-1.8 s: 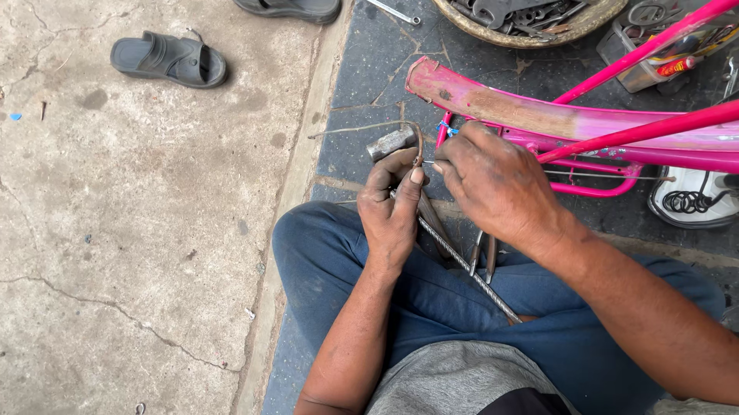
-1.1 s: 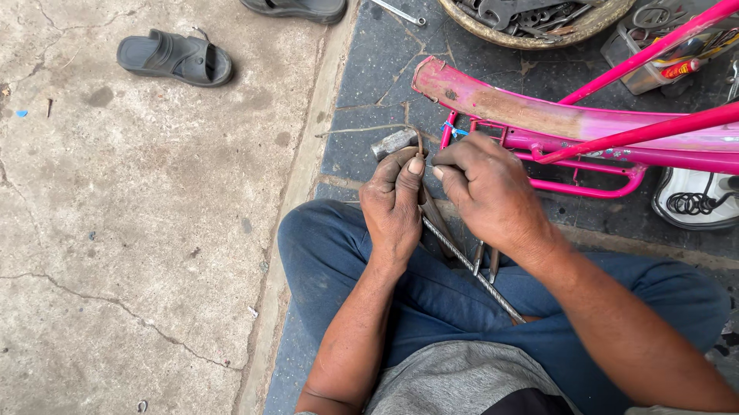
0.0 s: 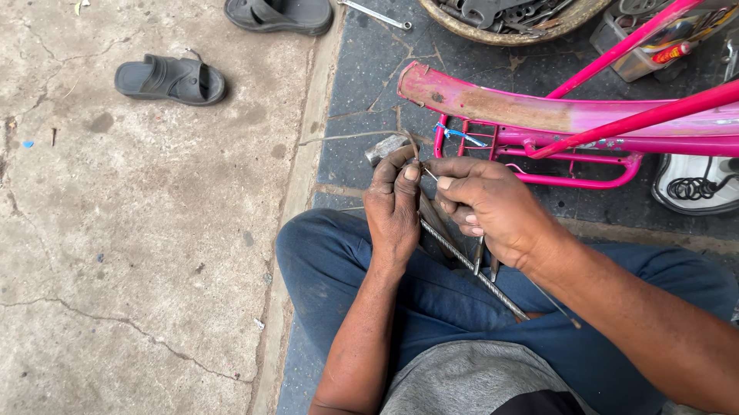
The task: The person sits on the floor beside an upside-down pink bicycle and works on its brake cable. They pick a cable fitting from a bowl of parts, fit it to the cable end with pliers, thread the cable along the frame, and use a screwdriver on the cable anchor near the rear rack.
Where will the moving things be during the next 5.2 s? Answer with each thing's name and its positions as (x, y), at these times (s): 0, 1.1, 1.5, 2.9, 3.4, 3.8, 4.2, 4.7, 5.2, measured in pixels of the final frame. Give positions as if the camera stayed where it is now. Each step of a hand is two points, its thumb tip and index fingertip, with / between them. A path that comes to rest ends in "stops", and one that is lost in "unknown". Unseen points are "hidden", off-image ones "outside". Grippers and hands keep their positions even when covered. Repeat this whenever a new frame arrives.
bent U-shaped metal wire with bracket: (415, 153) (461, 164) (492, 178) (504, 193) (500, 195) (493, 199) (482, 203) (471, 203) (469, 203)
thin straight wire cable: (520, 271) (615, 228) (647, 233) (531, 248) (554, 226) stops
left hand: (413, 163)/(412, 148) (461, 169)/(460, 162) (492, 186)/(488, 180) (498, 196)/(500, 197) (497, 198)/(500, 201) (490, 203)/(491, 201) (480, 204)/(479, 206) (470, 200)/(465, 204) (468, 201)/(463, 205)
right hand: (443, 185)/(421, 169) (512, 197)/(501, 188) (531, 215)/(516, 195) (539, 248)/(536, 239) (529, 252)/(526, 238) (525, 254)/(528, 244) (523, 250)/(522, 242) (736, 292)/outside (691, 308)/(700, 298)

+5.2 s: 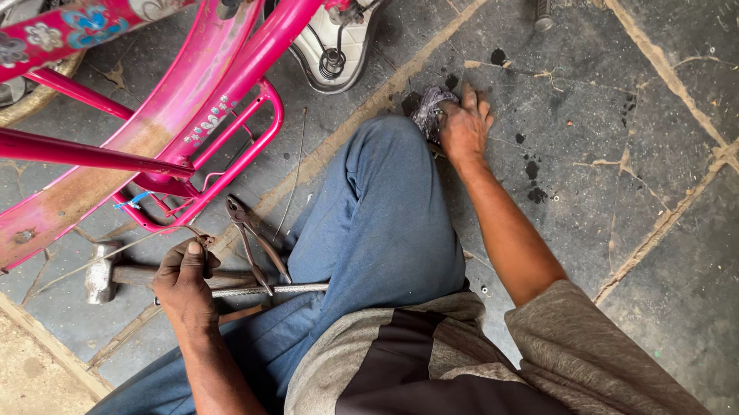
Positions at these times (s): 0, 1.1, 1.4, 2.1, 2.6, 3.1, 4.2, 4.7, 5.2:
bent U-shaped metal wire with bracket: (203, 239) (200, 237) (202, 239) (198, 229) (219, 214) (212, 229) (224, 215) (224, 218) (221, 231)
small silver cable fitting: hidden hidden (473, 101) (366, 151) (269, 196) (226, 213) (234, 215) (233, 220) (232, 227)
left hand: (195, 243)/(204, 242) (192, 241)/(203, 241) (192, 243)/(203, 244) (203, 236)/(209, 225) (219, 227)/(221, 220) (213, 232)/(213, 215) (219, 215)/(229, 209) (227, 222)/(237, 221) (231, 232)/(226, 217)
right hand: (440, 117)/(439, 104) (439, 116)/(436, 108) (477, 91)/(469, 91) (471, 81)/(477, 76) (280, 196)/(269, 188) (234, 213)/(225, 206) (240, 215)/(236, 212) (242, 222)/(234, 215) (239, 223)/(233, 216)

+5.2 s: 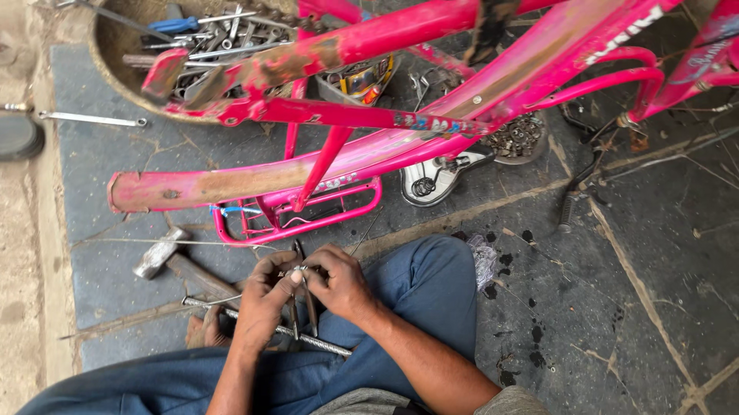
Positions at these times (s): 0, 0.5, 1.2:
left hand: (299, 274)/(297, 260) (249, 217)/(230, 172) (231, 193)/(223, 158)

